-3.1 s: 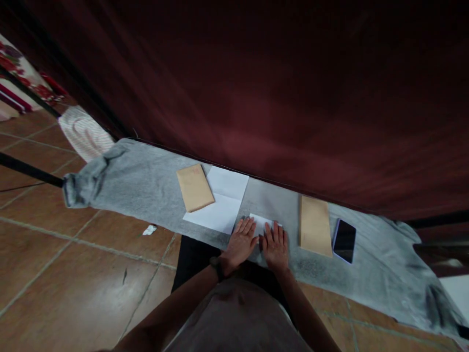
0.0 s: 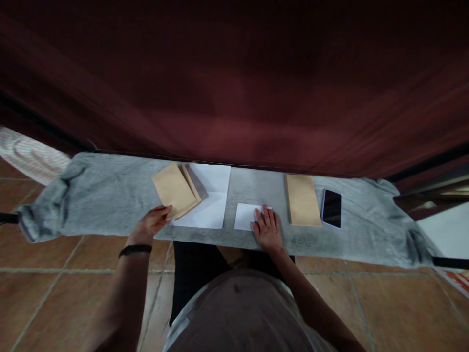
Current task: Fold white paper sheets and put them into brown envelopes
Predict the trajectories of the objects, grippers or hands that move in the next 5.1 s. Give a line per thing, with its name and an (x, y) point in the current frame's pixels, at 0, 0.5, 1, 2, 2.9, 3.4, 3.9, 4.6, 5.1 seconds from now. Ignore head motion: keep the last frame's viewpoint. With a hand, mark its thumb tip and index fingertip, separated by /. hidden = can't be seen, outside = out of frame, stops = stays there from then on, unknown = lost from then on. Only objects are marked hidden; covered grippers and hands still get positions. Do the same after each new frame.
brown envelope: (176, 192) (181, 195) (188, 200) stops
right hand: (255, 225)/(257, 211) (255, 224)/(257, 211) (255, 225)/(257, 211) (253, 225)/(254, 210) (258, 227)/(264, 212) (265, 225)/(268, 211) (268, 211)/(262, 208) (266, 238)/(258, 234) (257, 226)/(255, 214)

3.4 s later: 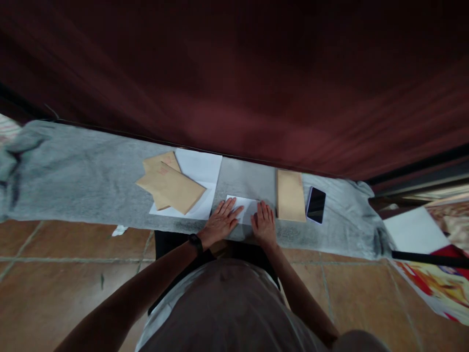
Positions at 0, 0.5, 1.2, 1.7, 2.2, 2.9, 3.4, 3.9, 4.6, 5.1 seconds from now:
left hand: (237, 220)/(242, 208) (235, 218)/(236, 200) (239, 223)/(244, 211) (242, 223)/(247, 208) (236, 220)/(234, 203) (245, 234)/(249, 219) (252, 233)/(258, 222) (259, 218)/(263, 208) (243, 238)/(247, 222) (237, 241)/(240, 222)
right hand: (253, 218)/(257, 204) (257, 204)/(251, 202) (252, 231)/(245, 226) (245, 219)/(244, 207) (247, 220)/(254, 206) (254, 225)/(260, 211) (256, 242)/(256, 226) (257, 242)/(255, 226) (257, 242)/(256, 227) (245, 227)/(246, 213)

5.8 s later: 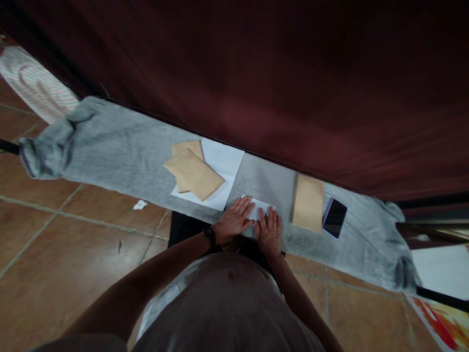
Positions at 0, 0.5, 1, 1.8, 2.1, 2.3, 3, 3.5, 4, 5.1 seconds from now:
left hand: (252, 223)/(254, 206) (252, 219)/(251, 201) (251, 219)/(250, 201) (248, 233)/(254, 219) (247, 241)/(252, 222) (244, 242)/(249, 223) (240, 244)/(244, 223) (237, 226)/(247, 222) (240, 224)/(244, 223) (247, 207)/(246, 203)
right hand: (256, 224)/(261, 210) (265, 221)/(269, 208) (257, 219)/(261, 206) (259, 220)/(264, 207) (262, 226)/(265, 212) (268, 234)/(270, 219) (266, 245)/(265, 229) (263, 235)/(261, 221) (260, 232)/(260, 219) (275, 210)/(272, 209)

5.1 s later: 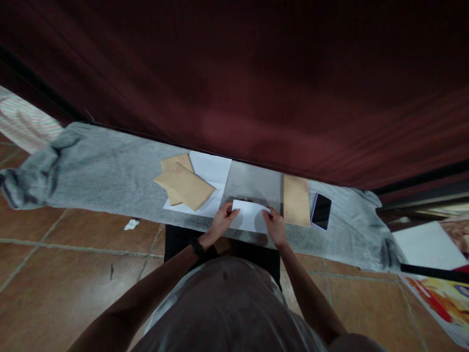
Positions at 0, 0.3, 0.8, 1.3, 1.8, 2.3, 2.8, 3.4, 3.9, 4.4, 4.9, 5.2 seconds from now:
left hand: (239, 211)/(237, 208) (235, 215)/(232, 199) (235, 215)/(234, 203) (237, 216)/(241, 207) (249, 225)/(249, 209) (247, 226)/(249, 210) (247, 225)/(250, 210) (242, 220)/(240, 204) (237, 218)/(240, 204) (240, 218)/(239, 202) (246, 222)/(245, 206) (241, 220)/(240, 205)
right hand: (264, 211)/(262, 210) (263, 210)/(262, 207) (258, 215)/(258, 204) (251, 221)/(253, 208) (252, 221)/(253, 209) (255, 223)/(262, 210) (250, 222)/(251, 210) (260, 223)/(264, 210) (238, 215)/(243, 203) (256, 219)/(263, 207) stops

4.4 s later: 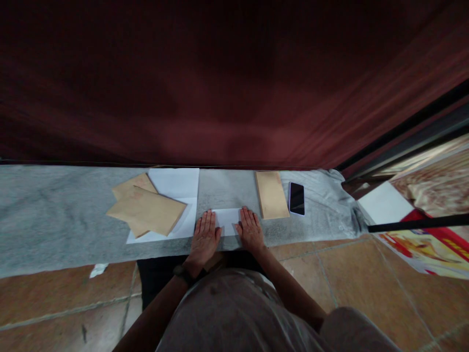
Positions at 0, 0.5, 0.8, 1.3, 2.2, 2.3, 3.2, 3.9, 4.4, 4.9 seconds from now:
left hand: (219, 229)/(214, 213) (227, 232)/(222, 216) (221, 232)/(217, 216) (215, 219)/(218, 207) (210, 240)/(221, 234) (211, 238)/(222, 233) (226, 236)/(225, 221) (221, 228)/(217, 214) (219, 233)/(212, 217) (172, 232)/(172, 221)
right hand: (237, 226)/(241, 211) (237, 225)/(241, 211) (238, 224)/(240, 210) (243, 212)/(239, 210) (251, 233)/(239, 230) (249, 231)/(239, 227) (232, 217)/(229, 209) (231, 226)/(234, 212) (238, 228)/(242, 213) (237, 229)/(241, 214)

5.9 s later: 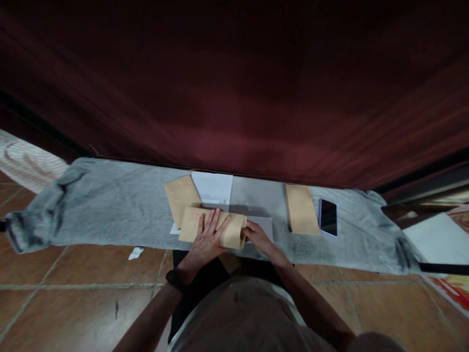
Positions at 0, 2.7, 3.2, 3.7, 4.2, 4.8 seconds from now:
brown envelope: (213, 228) (237, 243) (230, 239) (224, 232) stops
left hand: (229, 246)/(229, 218) (229, 251)/(246, 235) (224, 248)/(239, 229) (223, 243)/(234, 217) stops
right hand: (242, 232)/(235, 229) (226, 237)/(226, 224) unknown

